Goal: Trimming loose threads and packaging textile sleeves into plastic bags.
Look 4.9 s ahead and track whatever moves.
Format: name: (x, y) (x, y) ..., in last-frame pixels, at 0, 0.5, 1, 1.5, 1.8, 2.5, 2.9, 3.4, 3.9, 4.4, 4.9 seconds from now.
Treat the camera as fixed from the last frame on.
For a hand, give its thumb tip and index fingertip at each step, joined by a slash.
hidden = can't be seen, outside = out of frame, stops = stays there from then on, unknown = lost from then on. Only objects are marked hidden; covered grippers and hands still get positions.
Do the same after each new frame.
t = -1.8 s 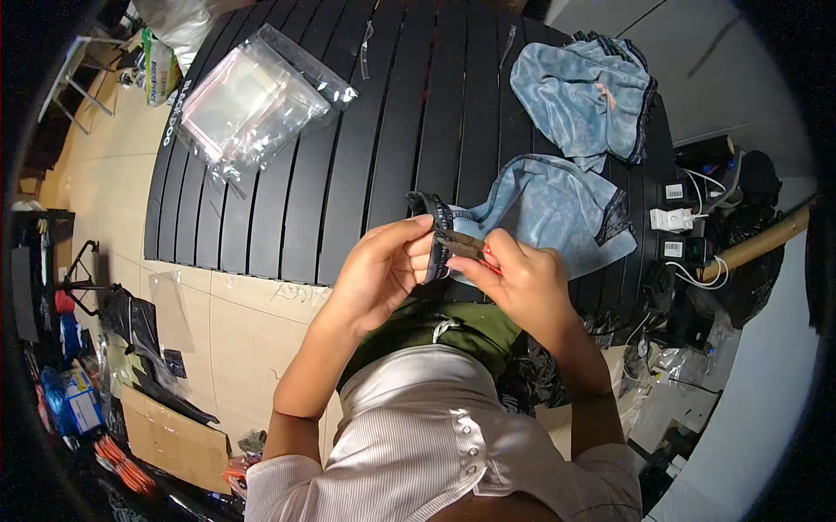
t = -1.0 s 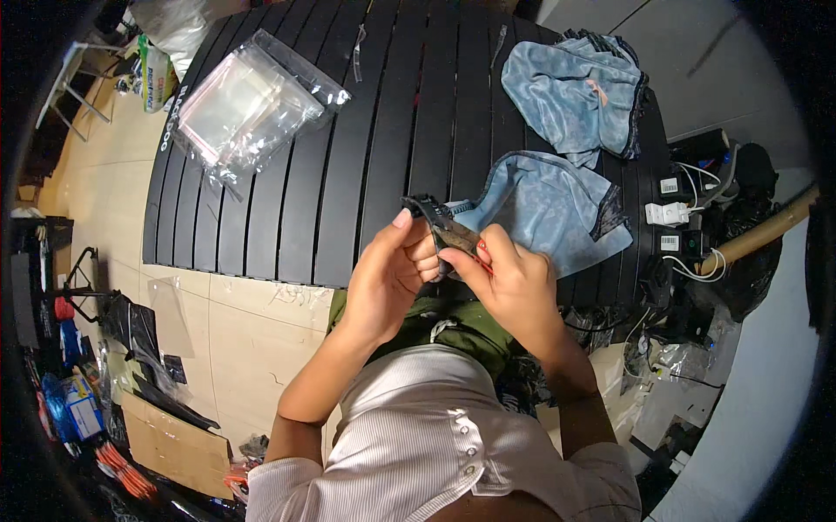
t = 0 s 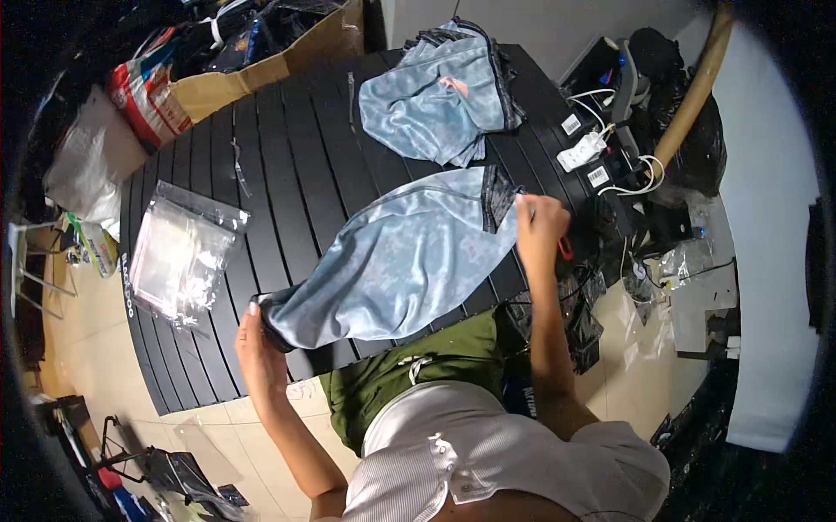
camouflage sleeve with light blue lining: (398, 261) (354, 238) (373, 223) (367, 239) (324, 273) (315, 320) (311, 262) (331, 236) (373, 250) (384, 263) (359, 288)
red-handled thread snips: (566, 248) (566, 248) (566, 248) (566, 248) (566, 248) (566, 248) (566, 248) (566, 248) (566, 248) (564, 239) (563, 230)
left hand: (256, 304)/(271, 299) (160, 294)/(164, 292) (253, 331)/(241, 316) (324, 306)/(313, 292) (462, 301)/(451, 281) (557, 387)/(576, 358) (377, 273)/(384, 244) (162, 280)/(154, 271) (236, 282)/(226, 270) (240, 308)/(235, 291) (270, 349)/(246, 310)
right hand: (519, 202)/(530, 201) (546, 132)/(543, 117) (539, 215)/(532, 208) (494, 236)/(504, 233) (467, 278)/(483, 276) (246, 271)/(236, 276) (270, 194)/(273, 199) (524, 151)/(479, 151) (487, 178)/(465, 191) (506, 207)/(493, 199) (558, 226)/(568, 214)

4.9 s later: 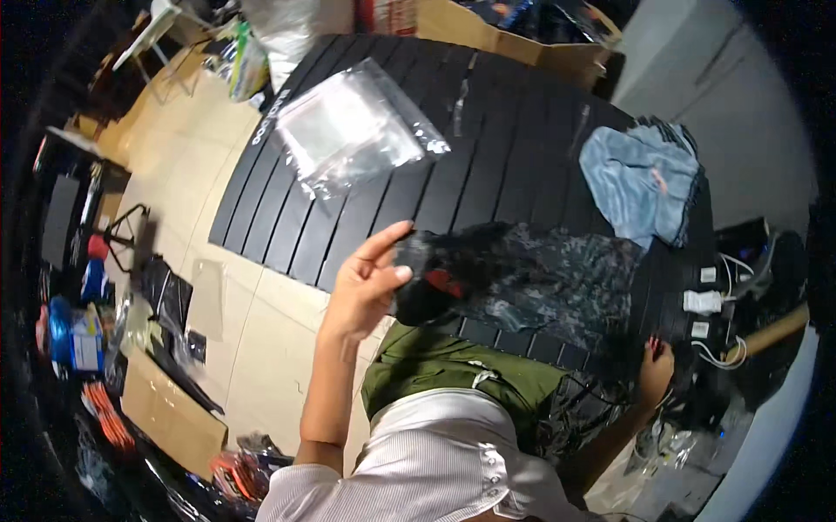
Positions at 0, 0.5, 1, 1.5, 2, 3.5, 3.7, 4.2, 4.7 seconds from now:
camouflage sleeve with light blue lining: (522, 281) (539, 287) (556, 285) (567, 286) (570, 284) (561, 272) (564, 271) stops
red-handled thread snips: (653, 346) (650, 343) (662, 332) (523, 364) (528, 366) hidden (559, 344) (578, 339) (597, 334)
left hand: (405, 273)/(402, 224) (453, 300)/(433, 231) (487, 315)/(490, 269) (501, 332)/(506, 285) (505, 338)/(511, 294) (515, 334)/(524, 295) (521, 335)/(531, 296) (532, 336)/(539, 311) (532, 331)/(540, 315)
right hand: (649, 341)/(660, 337) (644, 343)/(652, 342) (673, 328)/(667, 323) (539, 369)/(540, 359) (544, 367)/(541, 359) (557, 313)/(572, 301) (537, 315)/(551, 305) (552, 315)/(558, 320) (581, 342)/(592, 326)

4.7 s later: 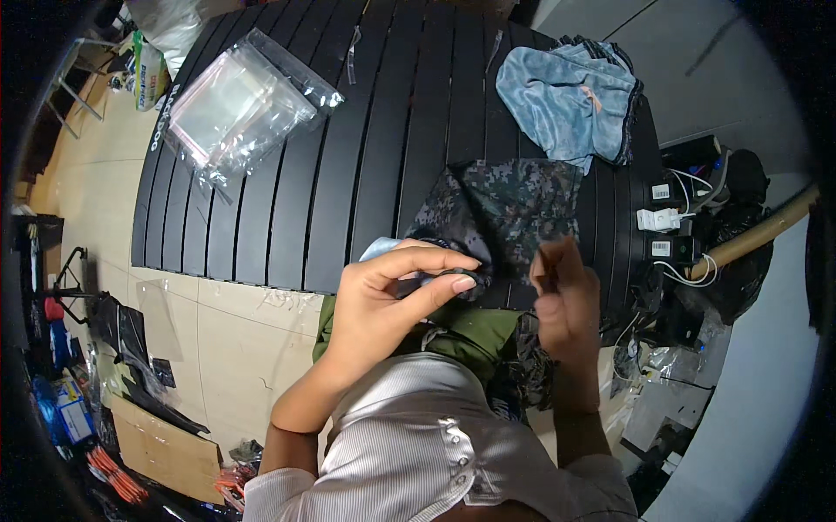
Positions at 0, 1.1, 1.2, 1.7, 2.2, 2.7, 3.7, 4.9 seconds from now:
camouflage sleeve with light blue lining: (494, 213) (508, 217) (508, 218) (512, 225) (495, 230) (497, 236) (524, 218) (524, 215)
red-handled thread snips: (543, 277) (506, 292) (506, 292) (512, 301) (527, 285) (573, 255) (476, 272) (487, 264)
left hand: (462, 285)/(468, 264) (458, 285)/(474, 260) (460, 286)/(475, 259) (465, 283)/(476, 271) (477, 273)/(486, 262) (425, 260)/(436, 238) (433, 266)/(432, 218) (444, 262)/(428, 199)
right hand: (525, 290)/(537, 267) (482, 303)/(520, 291) (481, 304)/(519, 292) (488, 319)/(525, 300) (507, 298)/(531, 275) (553, 271)/(555, 275) (452, 282)/(486, 261) (460, 277)/(496, 257)

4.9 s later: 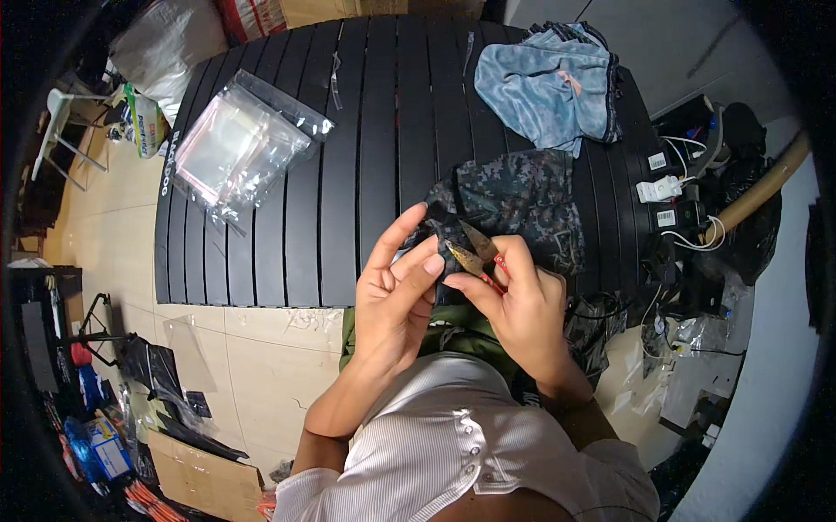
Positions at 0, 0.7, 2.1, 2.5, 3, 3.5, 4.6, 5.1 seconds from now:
red-handled thread snips: (481, 258) (483, 261) (530, 271) (496, 268) (489, 252) (523, 267) (505, 277) (506, 269)
left hand: (437, 262)/(417, 206) (445, 267)/(424, 209) (447, 274)/(451, 232) (453, 262)/(429, 205) (460, 261)/(409, 188) (457, 262)/(423, 192) (447, 243)/(431, 210) (449, 250)/(430, 207)
right hand: (457, 274)/(488, 250) (451, 274)/(489, 261) (496, 274)/(524, 262) (472, 280)/(499, 270) (472, 264)/(496, 257) (503, 272)/(522, 263) (478, 281)/(506, 267) (484, 272)/(507, 263)

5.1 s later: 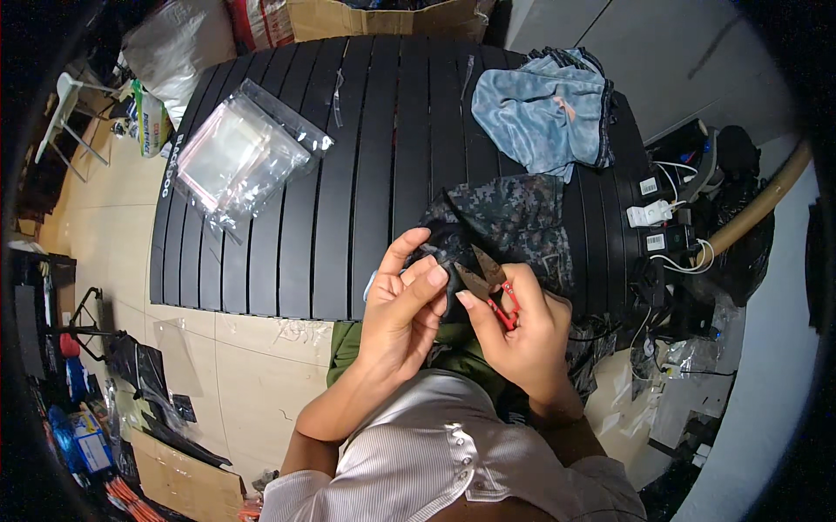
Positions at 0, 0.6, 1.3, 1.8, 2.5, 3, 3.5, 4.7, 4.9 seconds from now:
camouflage sleeve with light blue lining: (499, 224) (497, 227) (494, 224) (496, 225) (497, 226) (499, 225) (494, 225) (454, 251) (443, 247)
red-handled thread snips: (491, 290) (484, 294) (503, 295) (482, 291) (499, 289) (478, 284) (500, 275) (567, 248) (564, 256)
left hand: (437, 269)/(421, 228) (440, 283)/(416, 235) (438, 283)/(431, 255) (450, 295)/(426, 238) (445, 288)/(412, 216) (444, 294)/(402, 211) (438, 285)/(400, 210) (552, 234)/(570, 220) (547, 237)/(556, 225)
right hand: (470, 292)/(492, 284) (466, 303)/(488, 290) (482, 301)/(504, 294) (465, 301)/(489, 296) (483, 290)/(507, 288) (464, 295)/(491, 291) (489, 282)/(508, 283) (556, 242)/(573, 234) (553, 250)/(562, 252)

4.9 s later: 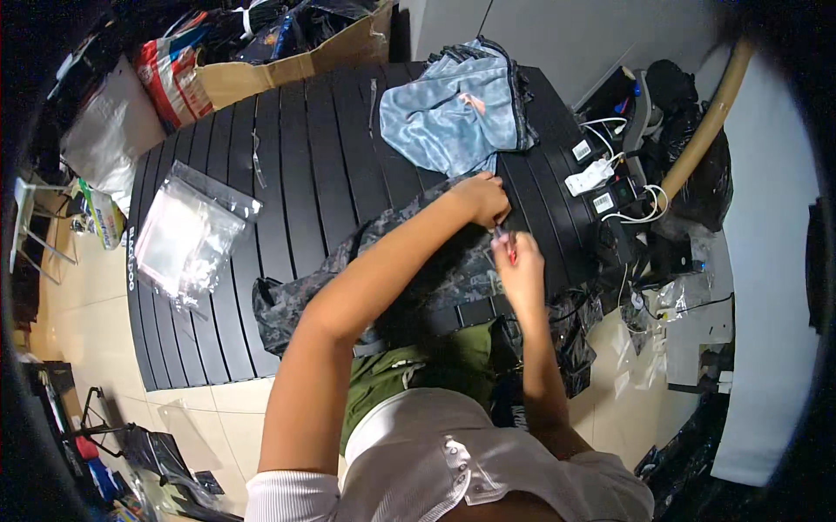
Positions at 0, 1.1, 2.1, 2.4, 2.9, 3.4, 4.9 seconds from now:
camouflage sleeve with light blue lining: (392, 271) (407, 250) (391, 266) (394, 265) (395, 265) (396, 261) (391, 267)
red-handled thread snips: (507, 247) hidden (386, 324) (387, 323) (396, 334) hidden (392, 317)
left hand: (489, 232)/(496, 217) (312, 307)/(301, 282) (346, 335)/(322, 282) (348, 331)/(324, 280) (327, 317)/(344, 301) (346, 323)/(352, 298) (342, 309)/(350, 306)
right hand: (494, 245)/(504, 244) (529, 215)/(525, 236) (385, 339)/(395, 317) (385, 339)/(398, 317) (393, 353)/(405, 323) (374, 307)/(374, 305) (395, 340)/(415, 317)

